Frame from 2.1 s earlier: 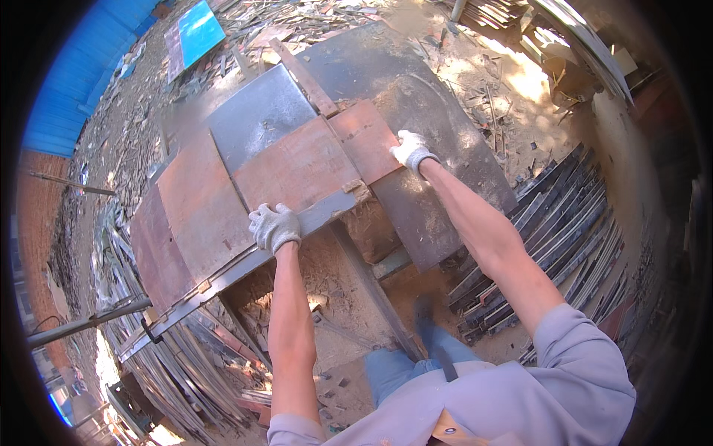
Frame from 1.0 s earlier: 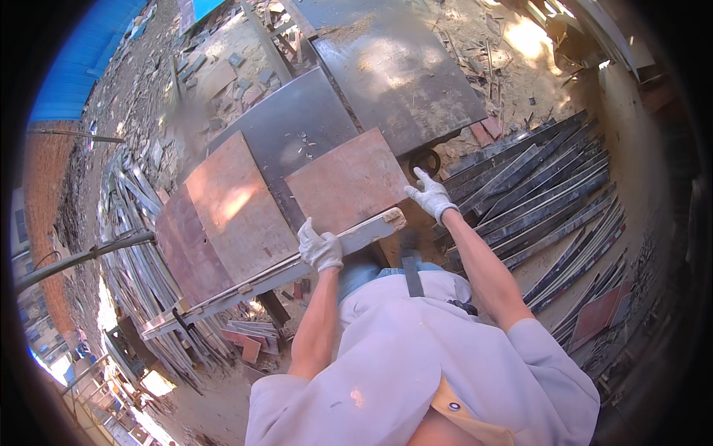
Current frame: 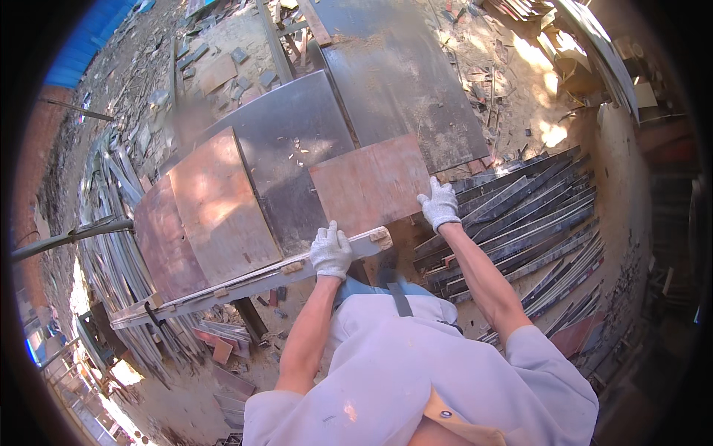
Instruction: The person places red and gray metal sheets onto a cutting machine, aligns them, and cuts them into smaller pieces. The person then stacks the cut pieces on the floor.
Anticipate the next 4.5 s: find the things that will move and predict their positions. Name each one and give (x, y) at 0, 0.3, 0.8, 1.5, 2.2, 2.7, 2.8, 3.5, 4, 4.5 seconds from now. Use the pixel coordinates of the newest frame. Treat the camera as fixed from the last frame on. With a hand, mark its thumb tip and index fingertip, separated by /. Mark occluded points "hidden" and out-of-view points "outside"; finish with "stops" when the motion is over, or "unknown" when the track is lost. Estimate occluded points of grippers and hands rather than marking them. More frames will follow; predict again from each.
reddish-brown plywood sheet: (371, 185) (373, 182) (340, 175) (356, 196) (408, 277) (410, 282) (396, 276) (405, 294) (333, 236) (400, 270)
square red cut panel: hidden hidden (397, 161) (494, 270) hidden hidden hidden hidden hidden hidden
tan plywood layer: hidden hidden hidden hidden hidden hidden hidden hidden (436, 310) (486, 292)
sliding saw table: (245, 204) (247, 199) (241, 193) (240, 209) (229, 253) stops
left hand: (341, 234)/(333, 224) (339, 229)/(332, 219) (332, 208)/(327, 198) (345, 241)/(322, 222) (381, 286)/(369, 272) (371, 269)/(377, 258) (363, 260)/(369, 254) (372, 287)/(376, 285) (268, 220)/(274, 227) (310, 267)/(317, 269)
right hand: (419, 199)/(435, 178) (420, 194)/(435, 170) (420, 186)/(439, 171) (527, 299)/(516, 302) (440, 246)/(436, 252) (439, 288)/(452, 266) (446, 284)/(453, 272) (415, 296)/(420, 286) (482, 317)/(472, 293) (505, 257)/(480, 247)

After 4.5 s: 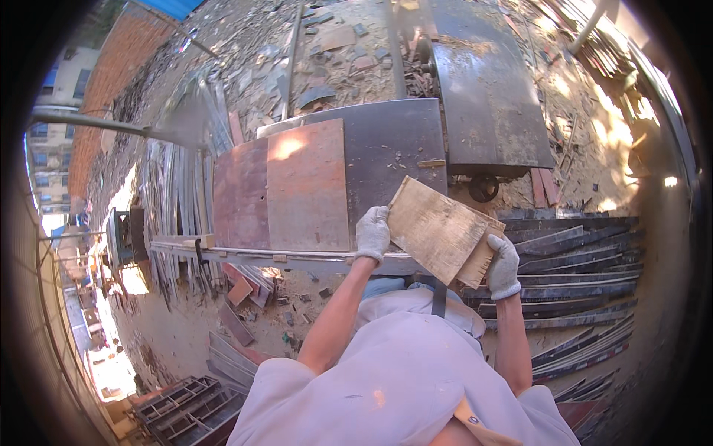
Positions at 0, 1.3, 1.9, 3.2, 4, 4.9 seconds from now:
narrow orange board: (239, 291) (239, 291) (239, 291) (239, 291) (242, 315) (246, 326)
left hand: (382, 208)/(385, 212) (317, 373)/(320, 372) (281, 382)/(285, 381) (245, 364)/(243, 364) (240, 317)/(246, 316) (248, 320)/(237, 323)
right hand: (495, 236)/(484, 227) (328, 303)/(318, 291) (261, 304)/(261, 297) (239, 321)/(245, 316) (240, 318)/(246, 315) (250, 337)/(253, 335)

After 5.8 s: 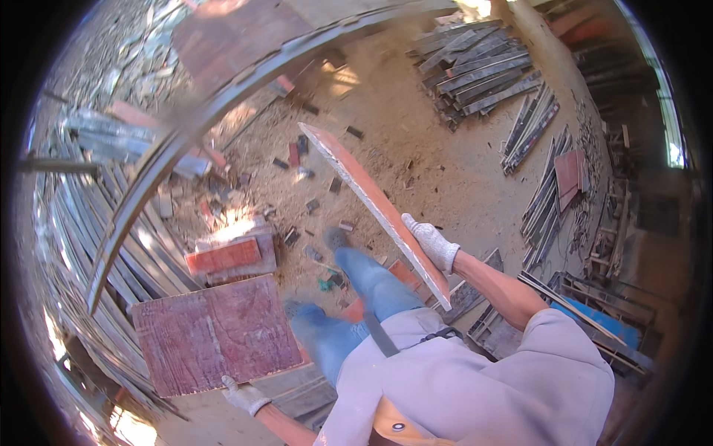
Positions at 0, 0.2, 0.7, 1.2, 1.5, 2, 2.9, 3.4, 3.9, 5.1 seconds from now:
narrow orange board: (377, 210) (427, 153) (441, 2) outside outside outside outside outside outside hidden
wide maroon board: (217, 337) (200, 263) (196, 126) (223, 105) (284, 138) (338, 105) outside (369, 14) (386, 158) (308, 297)
left hand: (223, 374)/(222, 370) (192, 332)/(193, 316) (171, 164)/(182, 160) (220, 101)/(227, 109) (320, 124)/(304, 139) (370, 147)/(360, 171) (441, 22)/(436, 31) (437, 75)/(423, 88) (433, 209)/(427, 221) (357, 314)/(364, 305)
right hand: (406, 217)/(397, 237) (450, 164)/(432, 183) (456, 13)/(465, 6) outside outside outside outside/(465, 5) (433, 0)/(430, 13) (415, 123)/(408, 124) (294, 201)/(298, 198)

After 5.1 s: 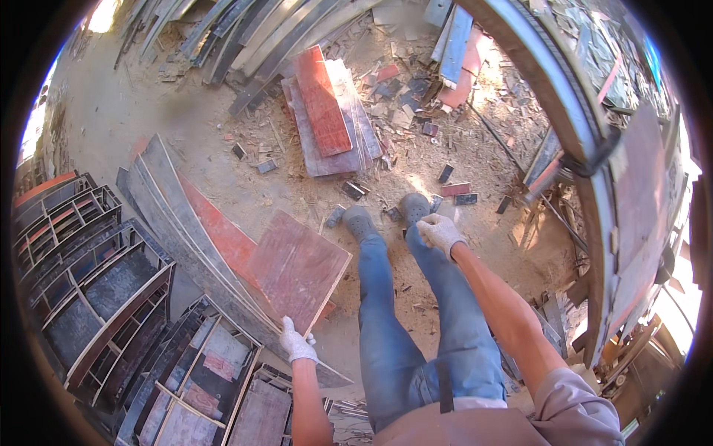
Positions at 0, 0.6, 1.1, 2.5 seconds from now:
wide maroon board: (296, 268) (265, 183) stops
gray board with blue underside: (321, 128) (314, 128) (290, 170) (287, 256)
wide red and gray board: (359, 117) (359, 117) (359, 117) (332, 150)
left hand: (281, 315)/(294, 319) (283, 248)/(267, 255) (304, 230)/(318, 225) (291, 314)/(293, 309)
right hand: (416, 222)/(416, 223) (331, 168)/(345, 171) (313, 222)/(322, 217) (356, 178)/(366, 185)

